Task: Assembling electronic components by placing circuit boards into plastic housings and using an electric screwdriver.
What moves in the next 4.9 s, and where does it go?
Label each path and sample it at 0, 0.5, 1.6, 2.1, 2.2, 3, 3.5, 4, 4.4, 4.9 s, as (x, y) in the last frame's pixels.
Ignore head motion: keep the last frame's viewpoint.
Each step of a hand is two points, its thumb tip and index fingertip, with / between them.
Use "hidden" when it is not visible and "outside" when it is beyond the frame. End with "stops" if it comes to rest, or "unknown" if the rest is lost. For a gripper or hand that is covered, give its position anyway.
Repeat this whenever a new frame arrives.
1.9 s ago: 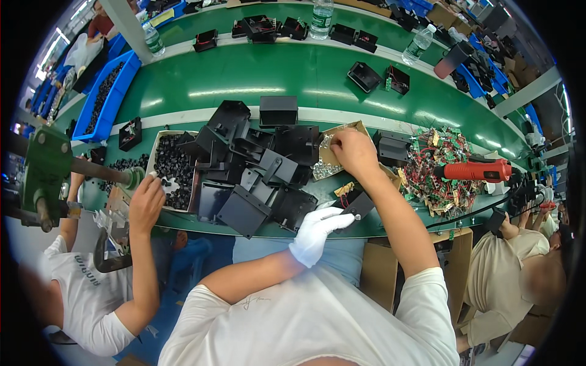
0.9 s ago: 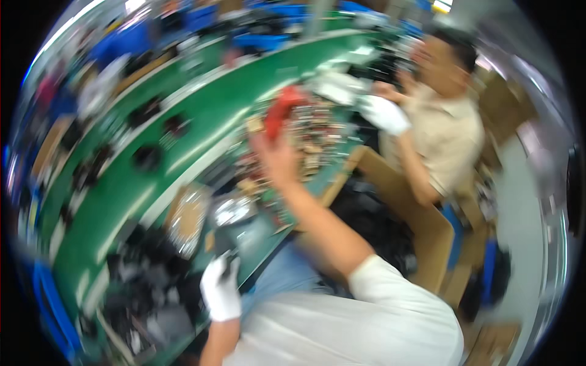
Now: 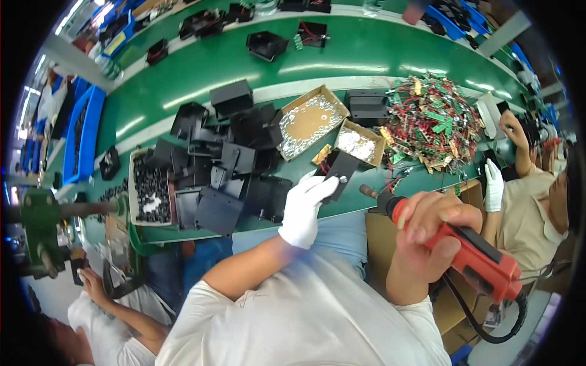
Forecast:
red electric screwdriver: (453, 245) (425, 231) (434, 223) (432, 214) (440, 227) (482, 212) (456, 154) (456, 144) (442, 155) (472, 114)
black housing with wired circuit board: (337, 174) (334, 168) (322, 167) (332, 166) (340, 169) (366, 191) (341, 152) (280, 49) (272, 38) (272, 38)
black plastic housing: (266, 45) (266, 45) (266, 45) (266, 45) (266, 45) (266, 45) (266, 45) (266, 45) (142, 50) outside
left hand: (330, 192)/(335, 183) (342, 190)/(349, 192) (340, 176)/(345, 183) (347, 183)/(354, 190) (345, 192)/(353, 188) (364, 217)/(356, 171) (333, 182)/(341, 124) (312, 63)/(305, 42) (177, 65)/(180, 71) (182, 34)/(177, 30)
right hand: (440, 241)/(449, 219) (398, 234)/(398, 204) (428, 242)/(427, 193) (408, 226)/(400, 205) (403, 230)/(396, 215) (493, 217)/(481, 158) (408, 184)/(410, 165) (395, 170)/(401, 151) (386, 198)/(405, 180) (486, 315)/(547, 278)

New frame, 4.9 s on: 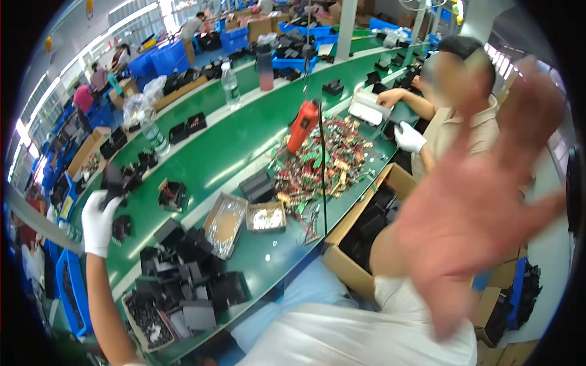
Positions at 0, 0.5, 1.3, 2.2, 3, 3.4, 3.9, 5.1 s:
black plastic housing: (113, 183) (159, 221) (289, 289) (287, 279) (295, 280) (283, 272) (270, 263) (278, 278)
green circuit board with wires: hidden hidden hidden (307, 234) (314, 239) (318, 221) (296, 256) (278, 258)
left hand: (117, 202)/(112, 199) (191, 289)/(193, 278) (267, 285)/(267, 269) (290, 300)/(282, 266) (306, 301)/(291, 270) (293, 293)/(277, 262) (276, 289)/(266, 254) (288, 298)/(261, 259)
right hand: (417, 273)/(453, 195) (333, 173)/(338, 139) (292, 293)/(284, 273) (304, 270)/(293, 253) (332, 223)/(325, 215) (312, 249)/(307, 240) (294, 270)/(290, 267) (284, 277)/(281, 273)

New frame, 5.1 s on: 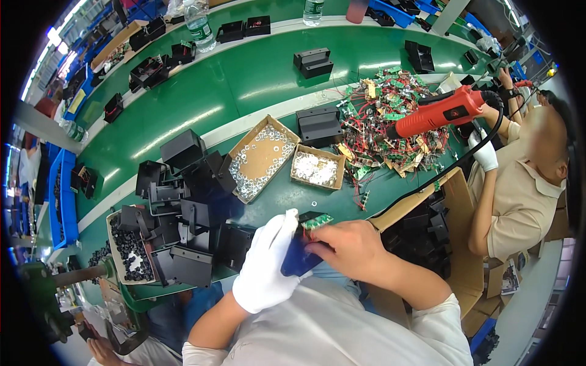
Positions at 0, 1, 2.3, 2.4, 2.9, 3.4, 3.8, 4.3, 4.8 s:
black plastic housing: (305, 245) (298, 233) (311, 227) (305, 229) (309, 226) (302, 216) (307, 216) stops
green circuit board with wires: (317, 221) (297, 219) (296, 210) (290, 209) (289, 217) (281, 207) stops
small metal washer: hidden hidden hidden hidden hidden (328, 166) (313, 223) stops
left hand: (305, 270)/(295, 216) (301, 256)/(274, 216) (307, 260)/(309, 237) (310, 263)/(310, 245) (306, 249)/(308, 238) (298, 226)/(304, 220) (305, 229)/(308, 223) stops
right hand: (313, 245)/(311, 240) (319, 257)/(313, 251) (337, 254)/(333, 251) (351, 225)/(346, 221) (329, 163)/(328, 161) (333, 172)/(330, 168) (323, 225)/(323, 220) (267, 171)/(264, 164) (265, 172)/(264, 168)

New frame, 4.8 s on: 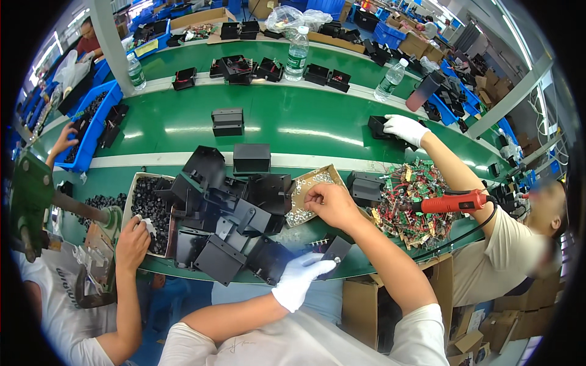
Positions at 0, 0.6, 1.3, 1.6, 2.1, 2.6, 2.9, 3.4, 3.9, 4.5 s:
red electric screwdriver: (451, 203) (451, 203) (451, 203) (451, 203) (451, 203) (451, 203) (451, 203) (451, 203) (451, 203) (441, 275)
black plastic housing: (335, 253) (333, 251) (335, 250) (339, 244) (335, 257) (343, 251) (330, 247) (321, 249) (321, 251) (332, 252)
black plastic housing with bracket: (227, 122) (227, 122) (227, 122) (227, 122) (178, 122) (222, 204) (226, 218) stops
small metal nut: (307, 204) (316, 205) (342, 260) hidden hidden hidden (334, 251) (324, 251) (325, 253) (337, 261)
left hand: (329, 264)/(332, 259) (328, 263)/(330, 258) (336, 267)/(335, 264) (339, 260)/(337, 255) (345, 269)/(346, 264) (314, 264)/(327, 256) (313, 259)/(322, 250) (320, 262)/(318, 251) (320, 269)/(319, 256) (329, 265)/(332, 262)
right hand: (310, 209)/(310, 205) (322, 208)/(324, 206) (359, 262)/(362, 258) (319, 211)/(318, 200) (193, 125)/(191, 117) (247, 236)/(235, 216) (271, 282)/(262, 266) (385, 244)/(391, 233) (403, 224)/(411, 219) (444, 285)/(446, 264)

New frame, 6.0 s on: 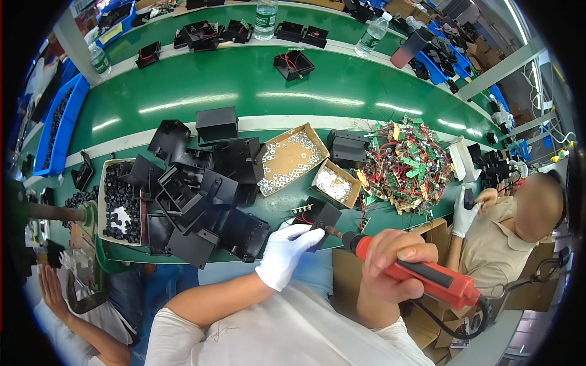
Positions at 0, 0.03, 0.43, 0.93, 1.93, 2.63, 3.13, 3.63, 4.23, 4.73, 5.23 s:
red electric screwdriver: (414, 270) (412, 268) (403, 281) (449, 252) (433, 219) (464, 150) (464, 150) (464, 150) (438, 269) (387, 267) (384, 275)
black plastic housing: (320, 218) (320, 218) (322, 220) (320, 215) (332, 218) (333, 228) (347, 222) (333, 218) (309, 214) (311, 215) (313, 217)
green circuit board with wires: (302, 209) (303, 209) (305, 210) (308, 206) (317, 194) (323, 217) (341, 198) (318, 201) (292, 206) (293, 206) (299, 207)
small metal nut: hidden hidden hidden (317, 218) (330, 234) hidden hidden (328, 228) (312, 216) (315, 219) (319, 222)
left hand: (320, 235)/(321, 236) (320, 235)/(321, 237) (321, 237)/(323, 241) (307, 235)/(308, 226) (318, 250)/(313, 235) (322, 258)/(328, 236) (327, 251)/(343, 232) (316, 240)/(321, 227) (299, 228)/(305, 220) (317, 239)/(313, 237) (318, 241)/(318, 239)
right hand: (411, 300)/(407, 258) (408, 298)/(403, 256) (385, 321)/(383, 271) (480, 275)/(451, 198) (388, 229)/(410, 194) (337, 254)/(331, 249) (341, 254)/(341, 255) (412, 196)/(423, 182) (442, 280)/(452, 257) (376, 281)/(389, 263) (396, 300)/(393, 272)

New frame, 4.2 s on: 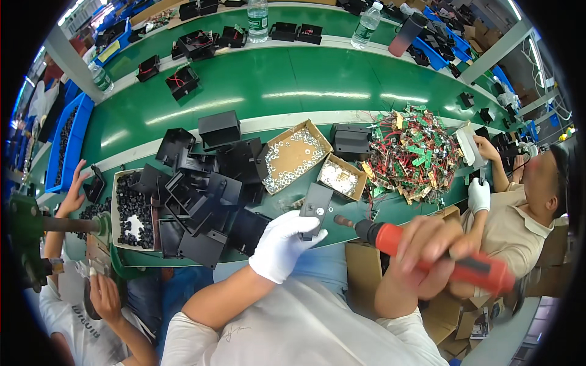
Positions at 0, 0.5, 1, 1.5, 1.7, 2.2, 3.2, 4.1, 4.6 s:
red electric screwdriver: (438, 256) (373, 253) (378, 262) (473, 291) (444, 225) (442, 198) (456, 145) stops
black plastic housing: (314, 209) (316, 210) (318, 212) (329, 218) (333, 218) (341, 225) (227, 70) stops
black plastic housing with bracket: (189, 199) (189, 199) (189, 199) (189, 199) (189, 199) (189, 199) (189, 199) (311, 257) (322, 238)
green circuit board with wires: (297, 202) (299, 202) (304, 203) (313, 211) (317, 197) (331, 203) (235, 60) hidden hidden
small metal nut: (320, 211) (323, 214) (327, 217) (331, 220) (344, 237) hidden hidden hidden hidden
left hand: (307, 224)/(313, 216) (326, 235)/(323, 232) (327, 236)/(327, 234) (324, 236)/(326, 222) (328, 244)/(324, 218) (331, 242)/(329, 225) (196, 127)/(195, 116) (300, 265)/(316, 254) (293, 246)/(300, 231)
right hand: (447, 269)/(458, 245) (377, 271)/(391, 253) (400, 291)/(398, 263) (470, 333)/(489, 299) (435, 214)/(440, 193) (407, 213)/(414, 193) (331, 226)/(330, 222) (331, 267)/(314, 203) (326, 246)/(340, 216)

